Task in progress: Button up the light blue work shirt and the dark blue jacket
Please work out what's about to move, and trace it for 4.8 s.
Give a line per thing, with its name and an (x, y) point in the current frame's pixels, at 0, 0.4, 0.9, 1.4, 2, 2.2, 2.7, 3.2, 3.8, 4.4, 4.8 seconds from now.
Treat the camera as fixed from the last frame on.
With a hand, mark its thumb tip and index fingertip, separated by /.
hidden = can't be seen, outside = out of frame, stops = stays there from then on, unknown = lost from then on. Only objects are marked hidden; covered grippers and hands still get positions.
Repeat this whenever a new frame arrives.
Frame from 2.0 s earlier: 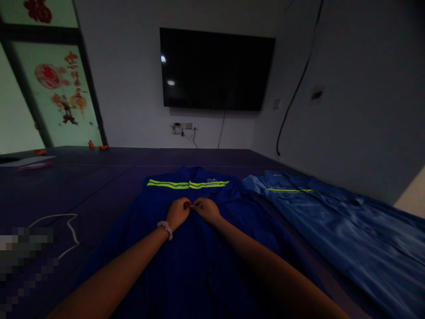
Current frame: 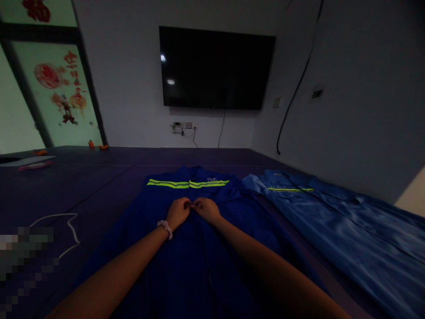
left hand: (190, 207)/(192, 206) (190, 207)/(193, 206) (190, 207)/(193, 206) (190, 207)/(193, 207) (190, 207)/(193, 207) (189, 207)/(192, 206) (192, 224)/(190, 226) (192, 243)/(193, 241) (193, 239)/(192, 241) (193, 235)/(194, 236) (198, 233)/(193, 236)
right hand: (192, 207)/(193, 206) (191, 206)/(193, 207) (192, 207)/(193, 207) (191, 207)/(193, 207) (193, 211)/(191, 209) (195, 217)/(193, 214) (198, 219)/(195, 222) (190, 244)/(203, 247) (199, 238)/(200, 241) (194, 241)/(193, 234) (199, 228)/(202, 229)

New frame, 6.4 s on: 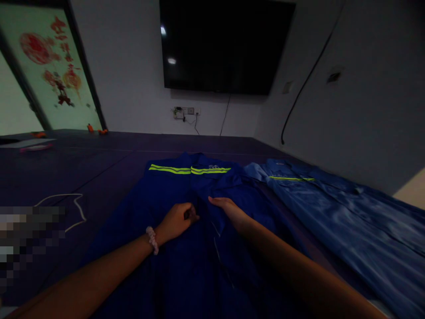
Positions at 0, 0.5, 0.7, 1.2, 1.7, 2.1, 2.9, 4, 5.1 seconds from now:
left hand: (200, 217)/(195, 220) (200, 216)/(195, 219) (199, 212)/(194, 216) (199, 211)/(194, 215) (197, 214)/(196, 218) (197, 214)/(196, 217) (197, 215)/(196, 218) (199, 214)/(197, 218) (195, 215)/(196, 210)
right hand: (208, 198)/(208, 207) (207, 201)/(208, 210) (204, 207)/(206, 212) (202, 205)/(205, 216) (203, 211)/(201, 216) (201, 211)/(200, 216) (202, 219)/(200, 217) stops

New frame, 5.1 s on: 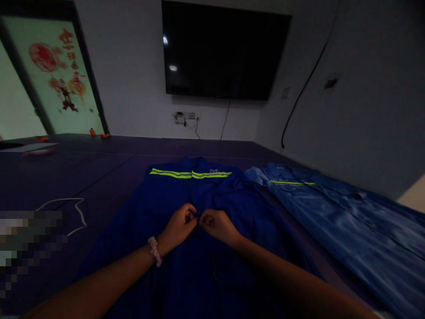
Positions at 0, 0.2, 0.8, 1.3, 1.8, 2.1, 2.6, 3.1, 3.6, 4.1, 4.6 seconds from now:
left hand: (195, 220)/(197, 215) (195, 221)/(197, 214) (194, 221)/(197, 213) (194, 221)/(197, 214) (194, 219)/(194, 225) stops

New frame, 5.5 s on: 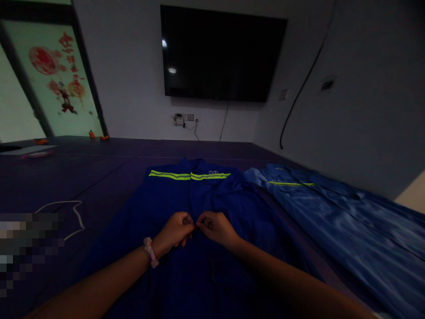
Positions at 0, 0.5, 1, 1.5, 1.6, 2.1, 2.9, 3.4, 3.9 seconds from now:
dark blue jacket with yellow stripes: (197, 229) (197, 229) (197, 229) (197, 228) (197, 229) (197, 230) (195, 238) stops
left hand: (193, 228)/(194, 227) (193, 227)/(194, 229) (193, 228)/(193, 228) (197, 229)/(193, 228) (197, 230)/(193, 228) (197, 228)/(193, 228) (205, 265)/(201, 265) (201, 294)/(199, 290) (206, 264)/(199, 261)
right hand: (199, 226)/(197, 227) (199, 226)/(198, 227) (199, 226)/(198, 226) (198, 223)/(199, 226) (198, 222)/(199, 227) (198, 222)/(200, 226) (213, 271)/(232, 259) (218, 279)/(224, 264) (216, 257)/(214, 249)

